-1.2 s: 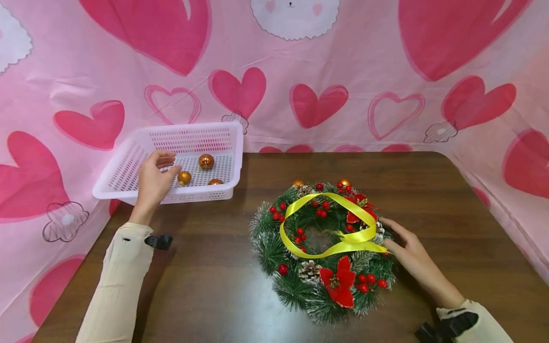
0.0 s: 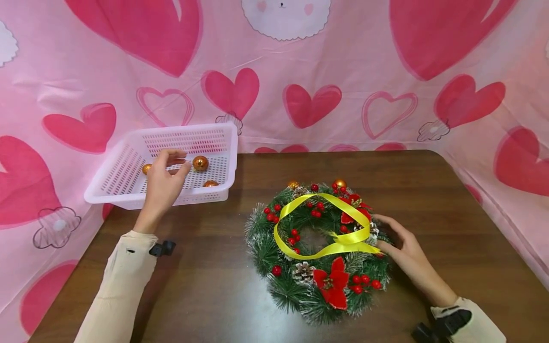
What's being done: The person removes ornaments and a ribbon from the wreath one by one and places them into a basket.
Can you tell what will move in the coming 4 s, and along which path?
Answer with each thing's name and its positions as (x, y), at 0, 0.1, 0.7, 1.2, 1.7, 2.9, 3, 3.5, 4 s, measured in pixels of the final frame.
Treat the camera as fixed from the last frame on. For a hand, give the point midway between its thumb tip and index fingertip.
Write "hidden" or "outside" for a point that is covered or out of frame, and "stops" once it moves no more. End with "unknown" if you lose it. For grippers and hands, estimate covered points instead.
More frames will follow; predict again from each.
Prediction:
left hand: (184, 158) (188, 158) (227, 163) (265, 167) (283, 178) (290, 192) (289, 192) (289, 184) (291, 180)

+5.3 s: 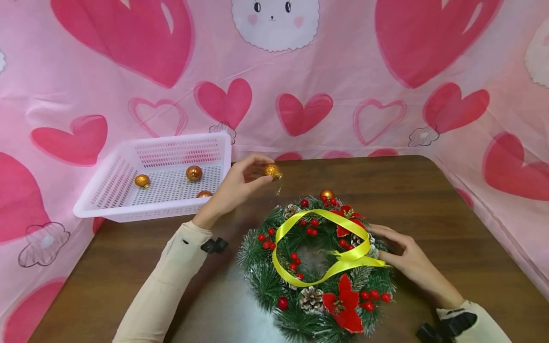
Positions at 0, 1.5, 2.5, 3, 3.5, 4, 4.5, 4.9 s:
textured gold ball ornament: (272, 171) (196, 166) (179, 172) (176, 174) (172, 199) hidden hidden hidden
left hand: (273, 171) (194, 166) (176, 172) (173, 174) (173, 172) (179, 168) (205, 175) (242, 186)

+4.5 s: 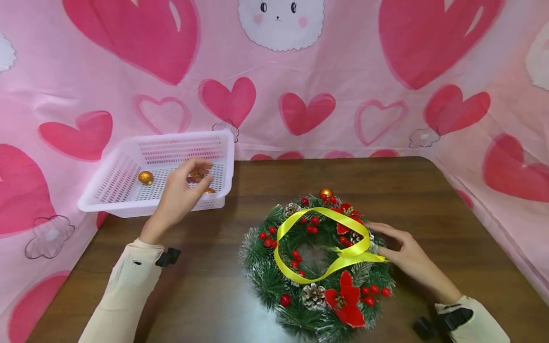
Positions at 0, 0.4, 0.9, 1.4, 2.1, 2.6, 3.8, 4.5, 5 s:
smooth gold ball ornament: (325, 194) (325, 194) (325, 194) (325, 194) (310, 203) (306, 200) (302, 190) (302, 176) (287, 182)
green Christmas wreath: (317, 267) (318, 267) (319, 270) (321, 272) (316, 281) stops
left hand: (209, 172) (245, 183) (288, 184) (301, 189) (306, 203) (306, 202) (305, 194) (304, 177) (288, 181)

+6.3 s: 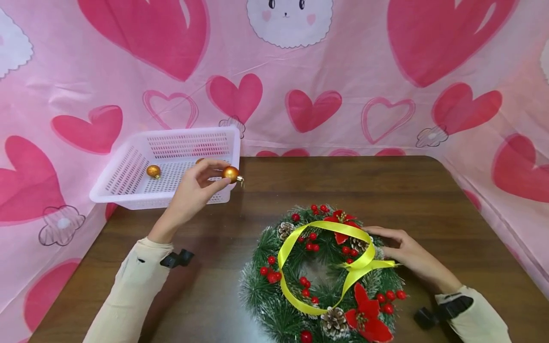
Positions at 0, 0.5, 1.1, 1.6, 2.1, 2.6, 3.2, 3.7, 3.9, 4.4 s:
smooth gold ball ornament: (231, 174) (209, 165) (198, 167) (203, 185) hidden hidden hidden hidden hidden hidden
yellow satin ribbon: (328, 264) (328, 264) (328, 264) (328, 264) (328, 264) (328, 264) (328, 264) (328, 264) (318, 256) (316, 257)
left hand: (228, 174) (206, 163) (195, 163) (194, 163) (198, 166) (196, 161) (268, 249) (290, 289) (282, 284) (278, 279)
right hand: (370, 240) (369, 240) (370, 240) (369, 240) (370, 240) (370, 239) (384, 232) (352, 253) (349, 252) (353, 248)

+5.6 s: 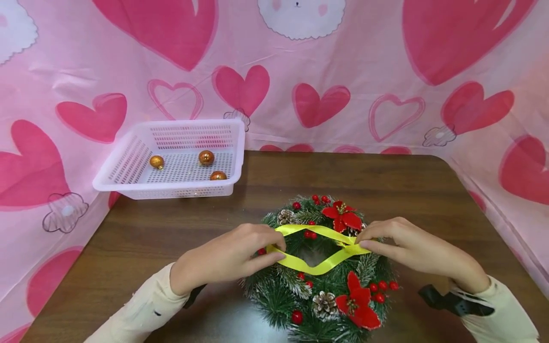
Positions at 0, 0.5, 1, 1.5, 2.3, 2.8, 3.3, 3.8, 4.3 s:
yellow satin ribbon: (316, 249) (313, 236) (301, 248) (293, 249) (296, 241) (288, 230) (290, 225) (279, 185) (253, 158)
left hand: (284, 262) (271, 245) (267, 236) (261, 242) (253, 234) (245, 222) (241, 219) (227, 201) (203, 180)
right hand: (359, 252) (372, 225) (320, 261) (318, 269) (324, 247) (324, 238) (321, 227) (310, 183) (272, 156)

